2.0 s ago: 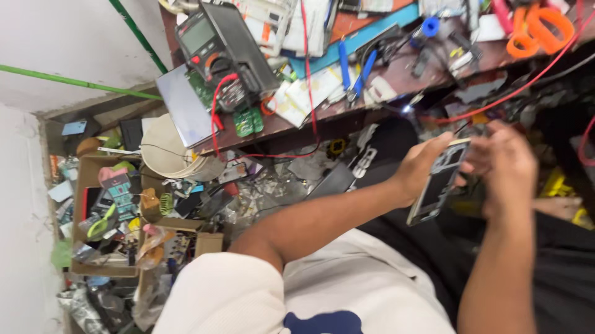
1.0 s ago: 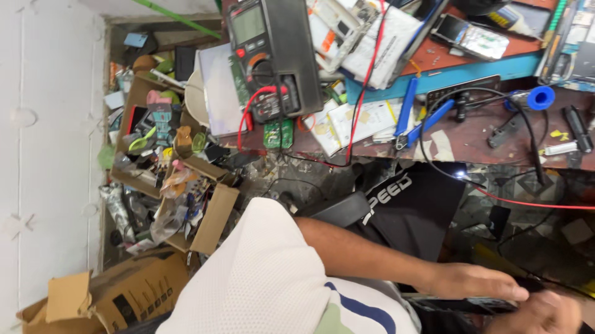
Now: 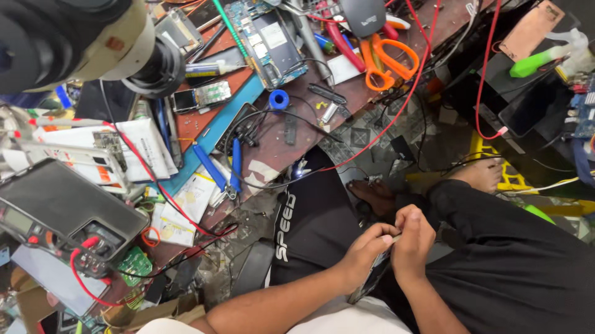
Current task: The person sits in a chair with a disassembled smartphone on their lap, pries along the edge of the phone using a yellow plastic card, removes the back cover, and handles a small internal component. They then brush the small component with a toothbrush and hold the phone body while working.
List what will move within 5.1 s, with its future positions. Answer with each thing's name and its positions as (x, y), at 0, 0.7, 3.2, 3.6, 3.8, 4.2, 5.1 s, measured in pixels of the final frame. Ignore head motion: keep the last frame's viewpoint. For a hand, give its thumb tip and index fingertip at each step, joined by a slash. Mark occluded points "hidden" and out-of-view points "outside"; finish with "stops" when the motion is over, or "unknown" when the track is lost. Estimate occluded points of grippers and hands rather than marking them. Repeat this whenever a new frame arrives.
disassembled smartphone: (375, 273) (361, 266) (376, 236) (374, 240) (371, 245) (376, 249) outside
yellow patterned plastic card: hidden hidden outside outside (434, 114) (460, 221) outside
left hand: (387, 240)/(400, 237) (372, 231)/(386, 232) (398, 197)/(403, 207) (391, 197)/(397, 205) (384, 201)/(390, 206) (401, 207)/(405, 217) outside
right hand: (417, 212)/(401, 227) (389, 201)/(387, 220) outside outside (401, 151)/(411, 128) (447, 251)/(435, 239) outside

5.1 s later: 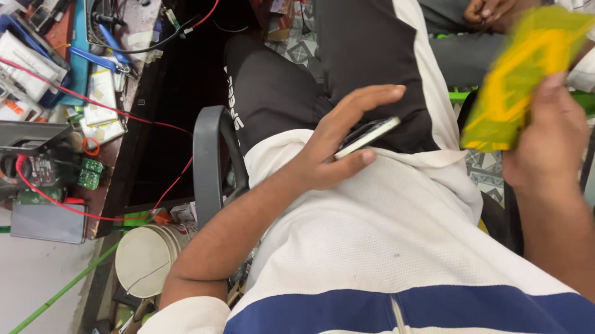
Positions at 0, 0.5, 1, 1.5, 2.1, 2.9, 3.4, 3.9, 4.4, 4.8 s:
disassembled smartphone: (367, 137) (348, 123) (398, 138) (407, 144) (409, 144) (418, 156) (414, 143) (414, 148) (414, 149) (420, 151)
yellow patterned plastic card: (521, 79) (474, 92) (519, 80) (489, 102) (522, 119) (530, 127) (525, 127) (530, 135) (528, 134) (519, 134)
left hand: (373, 151)/(386, 103) (333, 122)/(351, 90) (398, 138)/(409, 111) (418, 153)/(420, 123) (427, 155)/(427, 126) (416, 161)/(417, 140) (414, 141)/(416, 123) (410, 144)/(413, 126) (413, 147)/(413, 127) (415, 168)/(424, 134)
right hand: (529, 83)/(513, 78) (468, 126)/(461, 113) (464, 138)/(465, 120) (450, 165)/(455, 143) (464, 165)/(458, 160) (456, 171)/(456, 165) (457, 173)/(451, 167) (451, 175)/(450, 169) (448, 178)/(450, 168) (453, 181)/(453, 166)

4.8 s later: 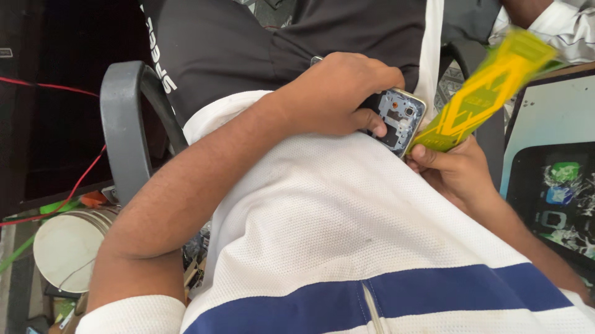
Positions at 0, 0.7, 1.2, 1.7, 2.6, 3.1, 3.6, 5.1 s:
disassembled smartphone: (388, 115) (401, 116) (401, 120) (395, 132) (400, 117) (392, 120) (406, 110) (418, 125)
yellow patterned plastic card: (483, 95) (524, 80) (522, 70) (482, 66) (481, 69) (455, 76) (504, 24) (577, 55)
left hand: (382, 134)/(393, 96) (393, 135)/(396, 99) (394, 131)/(398, 102) (389, 138)/(396, 115) (384, 116)/(388, 68) (378, 108)/(404, 63) (394, 115)/(438, 44) (423, 118)/(424, 86)
right hand: (417, 146)/(416, 129) (443, 117)/(439, 122) (441, 113)/(449, 105) (433, 125)/(437, 107) (437, 142)/(441, 123) (409, 134)/(415, 112) (428, 107)/(441, 64) (462, 96)/(475, 87)

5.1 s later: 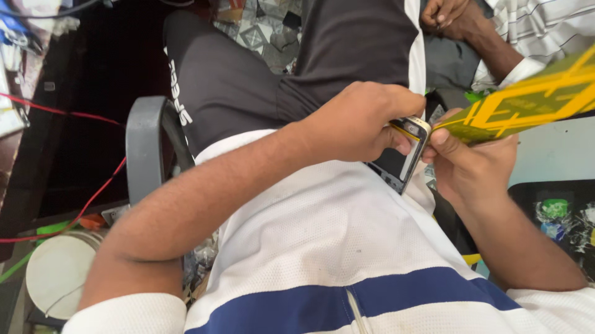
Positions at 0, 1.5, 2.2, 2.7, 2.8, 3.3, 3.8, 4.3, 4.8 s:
disassembled smartphone: (403, 154) (399, 138) (401, 140) (400, 140) (401, 140) (393, 141) (394, 140) (391, 138) (384, 138)
yellow patterned plastic card: (525, 100) (502, 33) (530, 61) (534, 66) (534, 70) (525, 111) (525, 108) (526, 102) (507, 108)
left hand: (407, 148)/(406, 122) (412, 120)/(380, 95) (404, 118)/(377, 96) (404, 121)/(379, 93) (405, 124)/(379, 95) (398, 127)/(370, 99) (394, 119)/(368, 102) (395, 119)/(363, 94) (386, 118)/(361, 86)
right hand: (438, 131)/(449, 123) (452, 99)/(455, 84) (456, 111)/(468, 100) (452, 116)/(463, 106) (452, 119)/(464, 104) (415, 136)/(444, 116) (404, 124)/(440, 111) (401, 120)/(433, 108) (393, 122)/(421, 108)

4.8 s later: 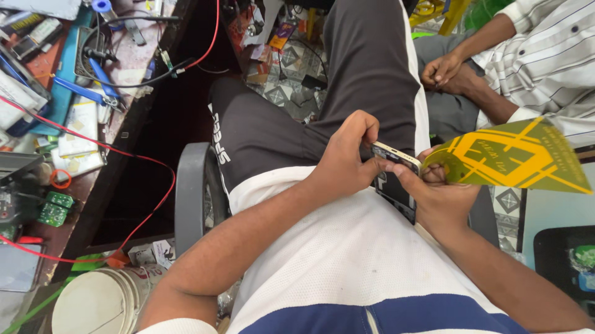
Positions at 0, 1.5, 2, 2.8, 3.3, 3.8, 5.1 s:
disassembled smartphone: (395, 181) (392, 155) (396, 176) (341, 142) (337, 141) (347, 139) (369, 152)
yellow patterned plastic card: (502, 155) (449, 136) (506, 121) (398, 140) (393, 160) (465, 117) (431, 182)
left hand: (396, 164)/(372, 138) (390, 145)/(366, 134) (395, 158)/(391, 146) (322, 88)/(344, 101) (332, 86)/(330, 108) (341, 98)/(330, 110) (377, 152)/(367, 141)
right hand: (402, 167)/(426, 156) (388, 151)/(413, 137) (460, 141)/(455, 134) (422, 131)/(415, 126) (408, 167)/(409, 139) (403, 134)/(417, 114) (389, 147)/(396, 138)

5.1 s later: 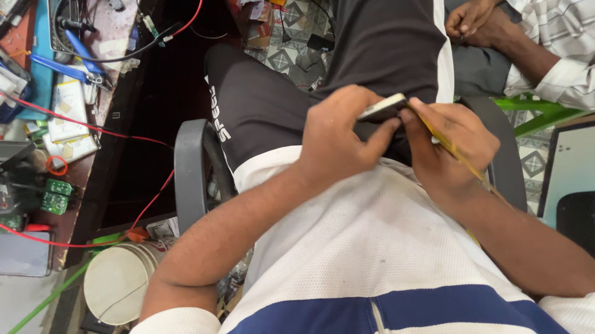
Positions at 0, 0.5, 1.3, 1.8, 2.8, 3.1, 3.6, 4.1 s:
disassembled smartphone: (384, 121) (401, 150) (404, 167) (439, 167) (433, 151) (443, 149) (429, 144) (410, 104)
yellow patterned plastic card: (456, 153) (425, 212) (398, 242) (425, 243) (435, 209) (432, 202) (433, 201) (479, 139)
left hand: (393, 121)/(382, 108) (409, 144)/(400, 139) (417, 170)/(423, 151) (431, 171)/(422, 164) (432, 163)/(424, 154) (423, 161)/(420, 159) (424, 159)/(422, 151) (419, 123)/(411, 55)
right hand: (407, 114)/(416, 103) (418, 154)/(424, 127) (423, 179)/(412, 168) (459, 177)/(451, 169) (470, 159)/(456, 144) (466, 146)/(458, 141) (458, 143)/(445, 135) (461, 134)/(462, 83)

